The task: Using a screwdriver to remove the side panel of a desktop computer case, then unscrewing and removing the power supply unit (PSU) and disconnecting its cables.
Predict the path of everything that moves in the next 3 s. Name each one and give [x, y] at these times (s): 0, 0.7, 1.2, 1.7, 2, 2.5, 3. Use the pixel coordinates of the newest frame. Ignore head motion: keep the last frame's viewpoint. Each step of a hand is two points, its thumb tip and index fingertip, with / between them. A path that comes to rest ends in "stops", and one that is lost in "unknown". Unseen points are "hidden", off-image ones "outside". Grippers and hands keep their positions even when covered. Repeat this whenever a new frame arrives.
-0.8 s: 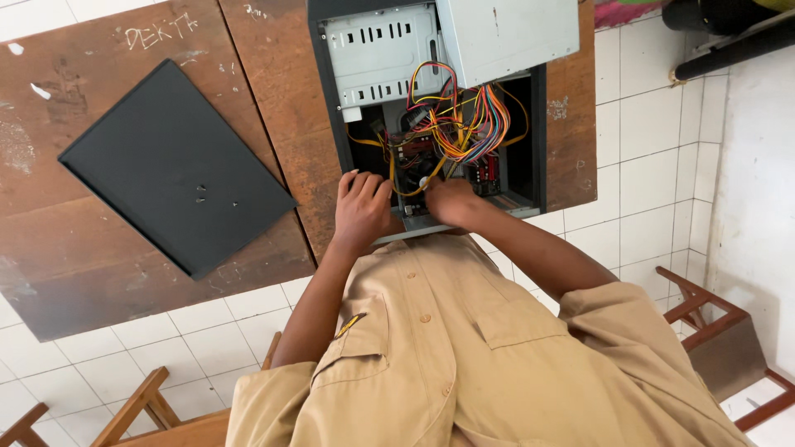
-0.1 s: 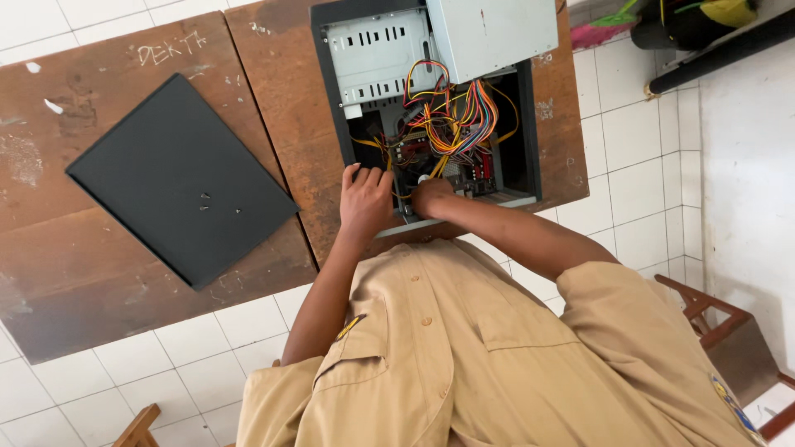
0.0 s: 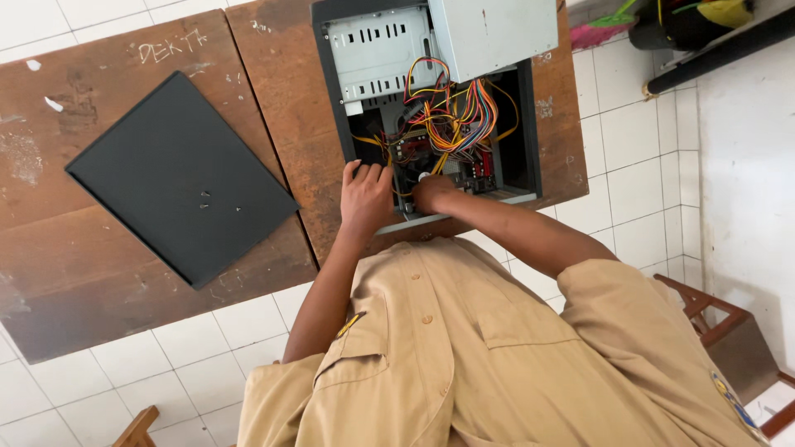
gray power supply unit with colored cables: [496, 32] [496, 32] [496, 32] [496, 32] [496, 32] [491, 24] [510, 23]
left hand: [386, 186]/[390, 184] [387, 187]/[387, 185] [392, 186]/[391, 185] [403, 178]/[407, 167] [413, 112]/[396, 86] [477, 31]/[416, 11] [501, 26]/outside
right hand: [419, 208]/[422, 203] [421, 205]/[426, 208] [437, 199]/[443, 199] [490, 177]/[487, 183] [544, 118]/[537, 123] [546, 8]/[560, 46] [559, 29]/[541, 46]

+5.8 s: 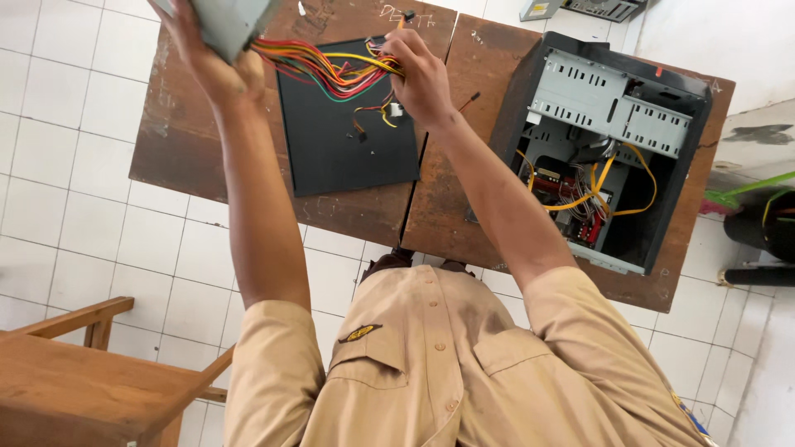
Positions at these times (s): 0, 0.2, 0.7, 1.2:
gray power supply unit with colored cables: [226, 21] [252, 18] [327, 56] [334, 67]
left hand: outside [214, 11]/outside [305, 60]/[288, 46] [316, 66]/[305, 55]
right hand: [390, 62]/[377, 55] [381, 88]/[365, 70] [378, 154]/[392, 86] [500, 167]/[509, 136]

